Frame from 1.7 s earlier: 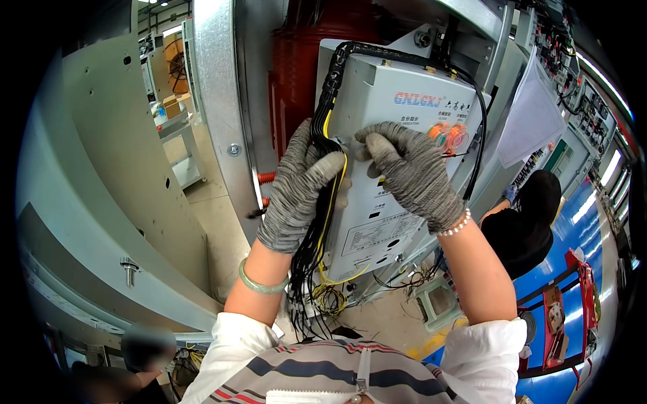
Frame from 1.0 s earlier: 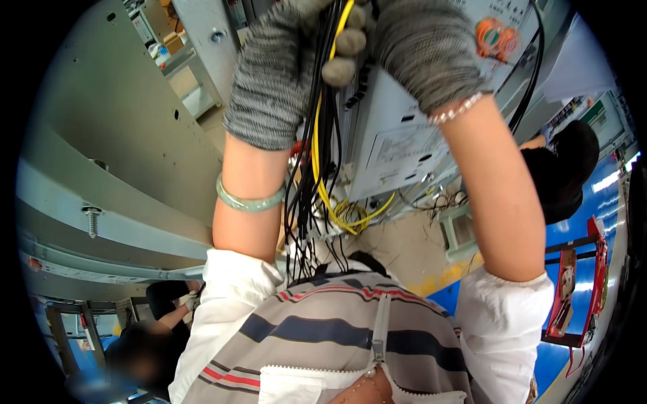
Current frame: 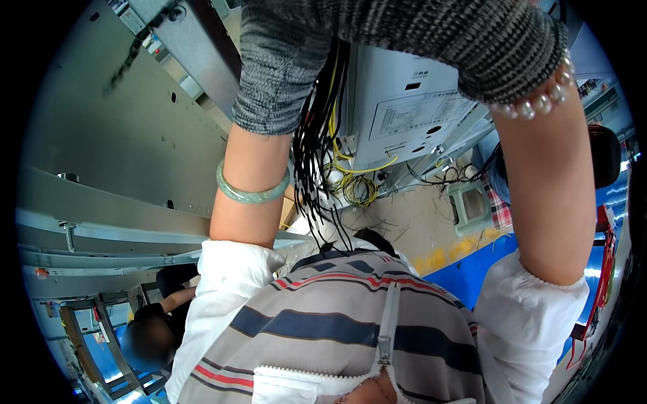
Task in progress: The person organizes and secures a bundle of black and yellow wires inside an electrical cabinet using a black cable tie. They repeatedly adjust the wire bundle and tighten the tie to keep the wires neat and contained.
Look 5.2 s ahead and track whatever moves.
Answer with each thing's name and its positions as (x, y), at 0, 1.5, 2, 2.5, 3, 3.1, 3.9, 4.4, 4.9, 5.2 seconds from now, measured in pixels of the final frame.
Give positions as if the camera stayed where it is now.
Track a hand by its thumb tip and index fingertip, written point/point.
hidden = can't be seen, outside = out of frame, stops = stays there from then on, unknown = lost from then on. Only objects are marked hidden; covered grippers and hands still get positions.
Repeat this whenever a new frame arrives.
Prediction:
black and yellow wire bundle: (321, 111) (355, 13) (360, 17) (366, 17) (374, 17) (368, 16) (357, 16) (367, 21) outside (338, 112)
short black spiral cable wrap: (136, 45) outside outside outside (324, 7) (321, 7) outside (419, 79) outside (228, 66)
left hand: outside outside outside outside (308, 13)/(319, 14) (308, 18)/(322, 16) outside outside outside outside
right hand: outside (339, 28)/(342, 4) (343, 26)/(353, 9) (351, 28)/(360, 8) (362, 26)/(363, 10) (367, 28)/(371, 18) outside outside (227, 53)/outside (302, 23)/outside

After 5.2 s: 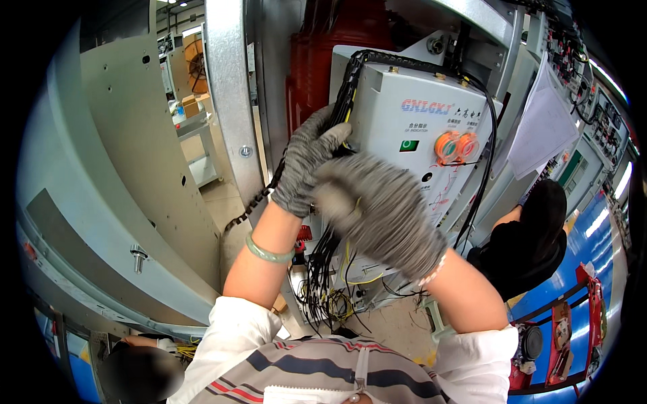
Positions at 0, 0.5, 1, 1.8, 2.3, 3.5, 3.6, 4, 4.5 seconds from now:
black and yellow wire bundle: (329, 242) (354, 182) (366, 183) (339, 224) (350, 179) (342, 252) (342, 257) (329, 157) (351, 161)
short black spiral cable wrap: (261, 197) (350, 109) (364, 142) (366, 155) (432, 205) hidden hidden hidden hidden
long black spiral cable wrap: (396, 60) (396, 60) (396, 60) (396, 60) (396, 60) (396, 60) (396, 60) (396, 60) (340, 56)
left hand: (345, 126)/(340, 112) (333, 93)/(353, 110) (354, 112)/(344, 102) (348, 107)/(347, 100) (341, 102)/(343, 98) unknown
right hand: (319, 199)/(324, 168) (351, 129)/(369, 117) (365, 109)/(375, 117) (344, 213)/(357, 207) (456, 219)/(465, 212) unknown

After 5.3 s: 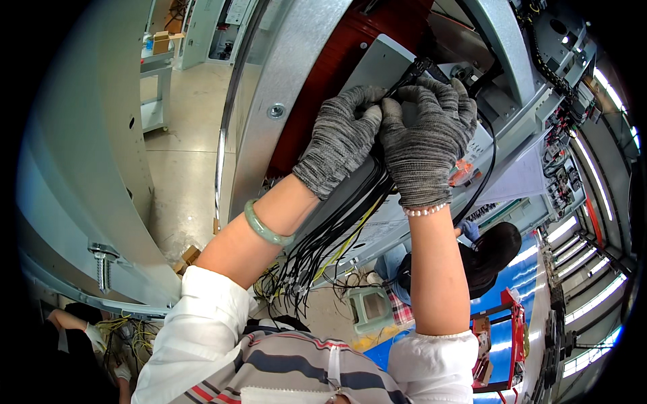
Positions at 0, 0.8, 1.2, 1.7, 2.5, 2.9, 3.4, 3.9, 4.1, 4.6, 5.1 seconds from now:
black and yellow wire bundle: (372, 187) (370, 182) (384, 182) (383, 175) (395, 180) (373, 172) (365, 164) (363, 161) (357, 158) (333, 141) (357, 134)
long black spiral cable wrap: (412, 73) (418, 70) (419, 66) (416, 66) (420, 66) (418, 65) (407, 66) (414, 62) (396, 58) (385, 44) (396, 43)
left hand: (379, 107)/(382, 95) (377, 112)/(384, 97) (378, 105)/(379, 95) (388, 91)/(386, 87) (393, 88)/(390, 85) (398, 107)/(386, 91) (392, 98)/(384, 87) (379, 73)/(368, 61) (381, 98)/(370, 74) (400, 73)/(377, 64) (396, 50)/(379, 38)
right hand: (390, 102)/(407, 93) (388, 101)/(408, 94) (388, 94)/(410, 87) (406, 99)/(416, 86) (434, 100)/(431, 83) (429, 101)/(429, 82) (438, 107)/(436, 89) (444, 75)/(440, 64) (425, 72)/(418, 59) (414, 57)/(408, 46) (419, 55)/(413, 48)

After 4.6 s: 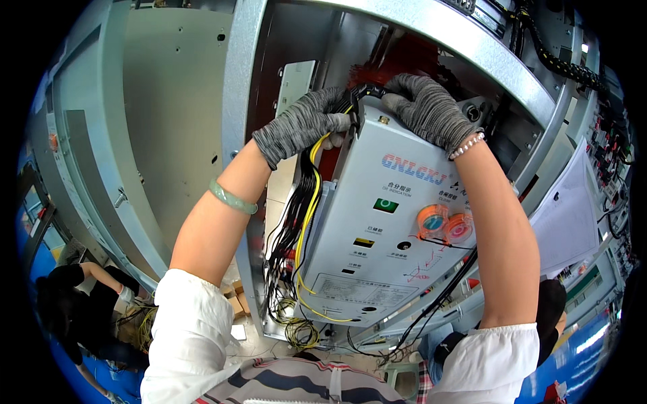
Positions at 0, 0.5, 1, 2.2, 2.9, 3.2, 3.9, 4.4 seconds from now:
black and yellow wire bundle: (307, 187) (325, 181) (315, 184) (318, 178) (315, 169) (325, 170) (321, 165) (315, 163)
long black spiral cable wrap: (362, 95) (366, 91) (363, 98) (367, 90) (367, 95) (337, 51) (377, 98) (373, 95)
left hand: (359, 118)/(354, 116) (345, 97)/(344, 90) (351, 119)/(356, 111) (349, 109)/(350, 94) (361, 105)/(358, 105) (366, 72)/(348, 84) (364, 101)/(361, 96) (370, 95)/(365, 102)
right hand: (386, 101)/(391, 92) (386, 96)/(390, 92) (386, 99)/(388, 92) (381, 98)/(386, 92) (381, 101)/(387, 96) (381, 101)/(388, 95) (395, 110)/(398, 102) (397, 105)/(401, 97)

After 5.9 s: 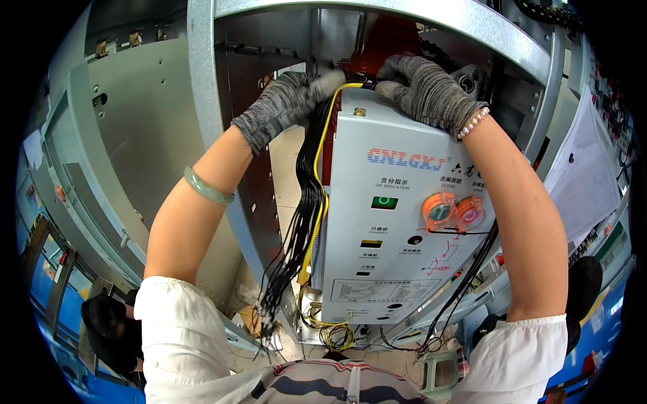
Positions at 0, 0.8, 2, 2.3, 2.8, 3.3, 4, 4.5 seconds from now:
black and yellow wire bundle: (312, 197) (314, 178) (316, 184) (317, 184) (318, 194) (318, 193) (305, 180) (321, 187)
long black spiral cable wrap: (288, 55) (316, 106) (339, 46) (335, 64) (299, 116) (353, 78) (298, 129) (342, 81)
left hand: (339, 79)/(326, 101) (351, 88)/(354, 81) (361, 45)/(358, 64) (326, 50)/(330, 69) (328, 60)/(327, 56) (333, 75)/(331, 65) (357, 91)/(359, 87) (339, 70)/(333, 65)

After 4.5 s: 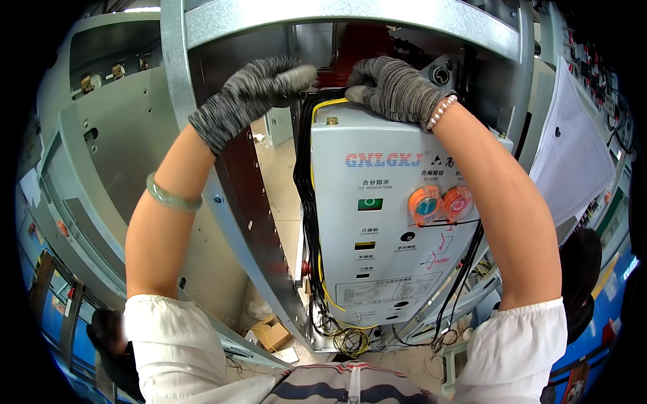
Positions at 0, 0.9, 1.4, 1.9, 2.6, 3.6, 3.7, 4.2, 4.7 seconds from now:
black and yellow wire bundle: (306, 197) (309, 208) (297, 273) (281, 249) (305, 196) (298, 185) (298, 187) (294, 183) (300, 209)
long black spiral cable wrap: (311, 91) hidden hidden hidden (312, 81) (292, 122) (300, 98) (283, 109) (309, 81)
left hand: (306, 81)/(302, 77) (333, 93)/(329, 87) unknown
right hand: (350, 94)/(357, 88) (378, 98)/(380, 91) (341, 102)/(336, 87) (332, 97)/(334, 88) (371, 92)/(368, 87) (368, 89)/(368, 84) stops

